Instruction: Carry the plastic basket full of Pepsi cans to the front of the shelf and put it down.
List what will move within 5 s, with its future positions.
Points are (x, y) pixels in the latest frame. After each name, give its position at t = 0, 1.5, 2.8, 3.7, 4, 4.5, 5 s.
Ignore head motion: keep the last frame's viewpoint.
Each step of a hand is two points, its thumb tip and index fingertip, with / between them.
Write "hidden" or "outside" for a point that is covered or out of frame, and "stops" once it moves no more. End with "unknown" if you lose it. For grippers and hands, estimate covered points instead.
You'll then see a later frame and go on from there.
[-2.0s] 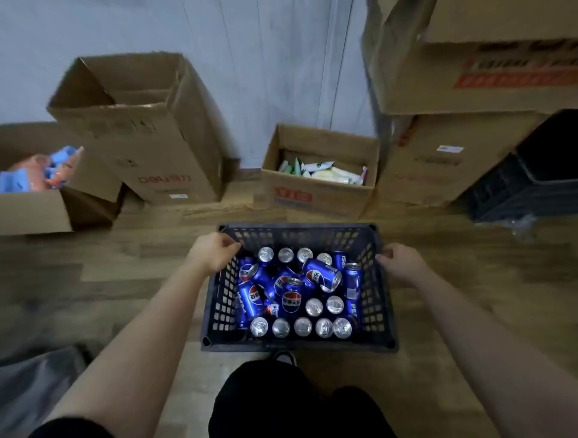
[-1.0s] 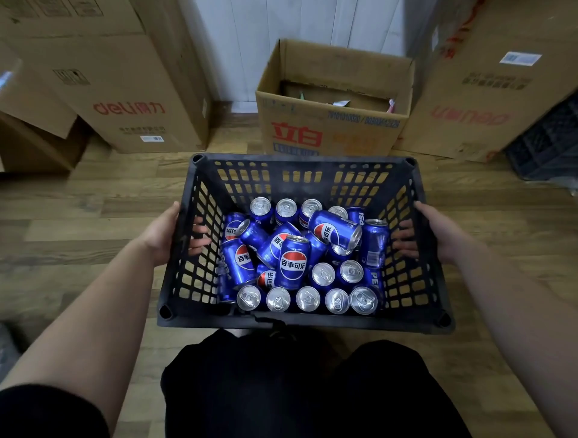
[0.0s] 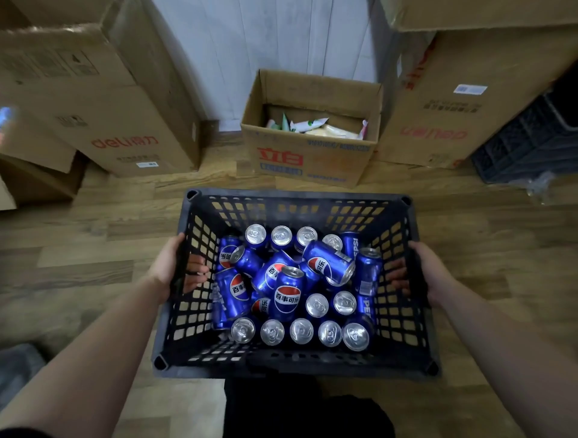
right hand: (407, 243)/(390, 270) outside unknown

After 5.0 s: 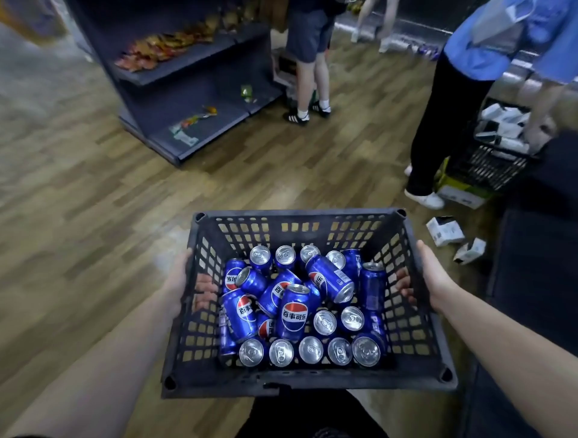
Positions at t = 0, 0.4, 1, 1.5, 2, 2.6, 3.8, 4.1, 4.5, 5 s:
black plastic basket of Pepsi cans: (305, 303) (309, 186) (319, 93) (342, 46) (374, 24) (405, 0) outside outside outside outside
blue Pepsi can: (331, 279) (331, 183) (338, 99) (357, 55) (385, 31) (415, 8) outside outside outside outside
blue Pepsi can: (294, 312) (296, 193) (312, 99) (335, 51) (367, 27) (399, 2) outside outside outside outside
left hand: (194, 249)/(212, 284) (229, 135)/(239, 169) (262, 65)/(269, 92) (300, 25)/(302, 47) (332, 11)/(335, 31) outside/(375, 4) outside outside outside outside
right hand: (417, 240)/(400, 275) (410, 165)/(389, 193) (399, 84)/(382, 106) (411, 47)/(394, 61) (432, 22)/(418, 34) (459, 5)/(444, 15) outside outside outside outside

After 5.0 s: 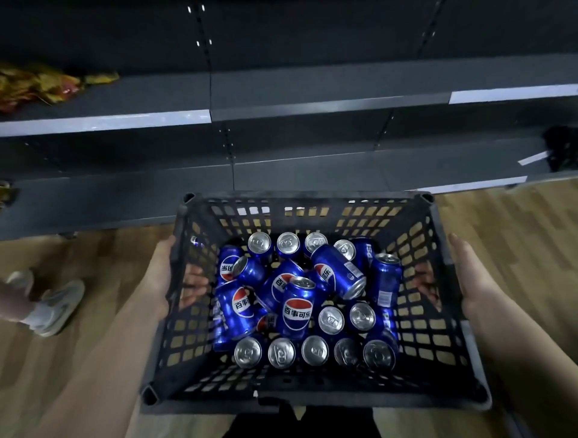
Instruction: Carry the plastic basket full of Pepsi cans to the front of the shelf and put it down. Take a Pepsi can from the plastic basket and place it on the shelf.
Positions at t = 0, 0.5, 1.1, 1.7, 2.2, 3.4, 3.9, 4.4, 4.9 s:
black plastic basket of Pepsi cans: (312, 301) (337, 187) (313, 197) (299, 218) stops
blue Pepsi can: (338, 272) (347, 187) (322, 197) (307, 217) (305, 218) (303, 225) (305, 205) (322, 144) (329, 52)
blue Pepsi can: (297, 307) (326, 205) (307, 209) (294, 228) stops
left hand: (177, 239)/(207, 276) (234, 181)/(253, 201) (250, 196)/(262, 206) (248, 215)/(257, 225) (249, 217)/(257, 227) (291, 228)/(283, 224) (292, 213)/(283, 211) (305, 150)/(292, 147) (305, 52)/(285, 45)
right hand: (447, 237)/(412, 268) (415, 158)/(394, 185) (365, 179)/(358, 196) (343, 200)/(335, 217) (339, 203)/(332, 219) (303, 232)/(309, 222) (303, 212)/(309, 209) (320, 153)/(325, 145) (326, 61)/(332, 48)

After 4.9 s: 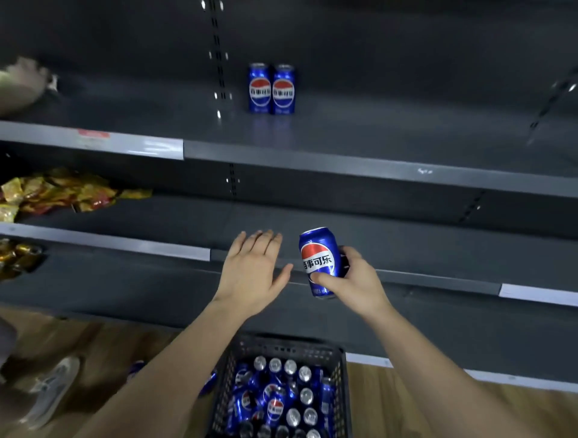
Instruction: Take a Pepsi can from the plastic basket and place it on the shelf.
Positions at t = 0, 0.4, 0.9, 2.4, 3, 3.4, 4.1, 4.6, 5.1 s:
blue Pepsi can: (321, 262) (289, 145) (313, 100) (308, 93) stops
left hand: (287, 263)/(273, 240) (257, 157)/(249, 141) (277, 130)/(271, 116) (281, 133)/(275, 130) (280, 134)/(275, 131) (279, 133)/(274, 132) (290, 153)/(283, 131) (290, 283)/(282, 261) (260, 352)/(253, 335)
right hand: (312, 277)/(328, 253) (280, 164)/(303, 141) (302, 115)/(325, 97) (298, 113)/(319, 102) (299, 107)/(321, 97) (309, 108)/(333, 102) (333, 125)/(337, 124) (334, 264)/(336, 260) (300, 355)/(307, 348)

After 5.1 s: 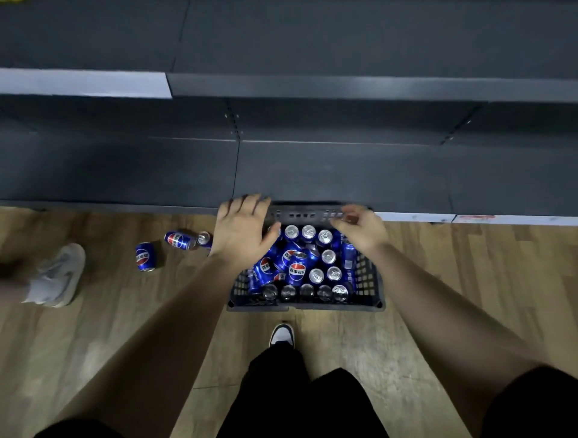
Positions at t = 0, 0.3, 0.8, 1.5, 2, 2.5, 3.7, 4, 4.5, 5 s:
blue Pepsi can: (297, 268) (297, 268) (296, 269) (297, 269) (299, 263) (317, 241) outside outside outside outside
left hand: (276, 223)/(263, 202) (280, 253)/(270, 240) (280, 264)/(272, 254) (280, 265)/(272, 254) (279, 258)/(273, 248) (288, 238)/(278, 227) unknown
right hand: (331, 221)/(339, 212) (311, 252)/(319, 245) (300, 267)/(309, 258) (291, 268)/(302, 259) (294, 264)/(301, 254) (307, 241)/(321, 228) unknown

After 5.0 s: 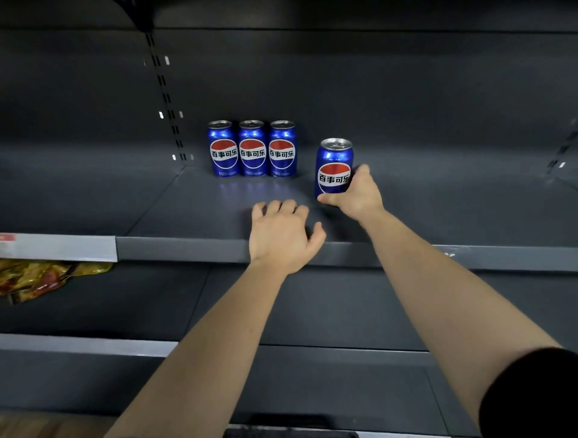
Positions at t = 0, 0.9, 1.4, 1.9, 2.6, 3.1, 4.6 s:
blue Pepsi can: (334, 171) (315, 149) (314, 149) (314, 153) (314, 153) hidden hidden
left hand: (318, 223)/(302, 217) (315, 222)/(301, 218) (313, 223)/(300, 221) (318, 219)/(303, 206) (289, 349)/(284, 311) outside outside
right hand: (317, 198)/(347, 179) (300, 169)/(329, 156) (304, 169)/(325, 158) (322, 188)/(341, 173) (336, 326)/(351, 293) outside outside

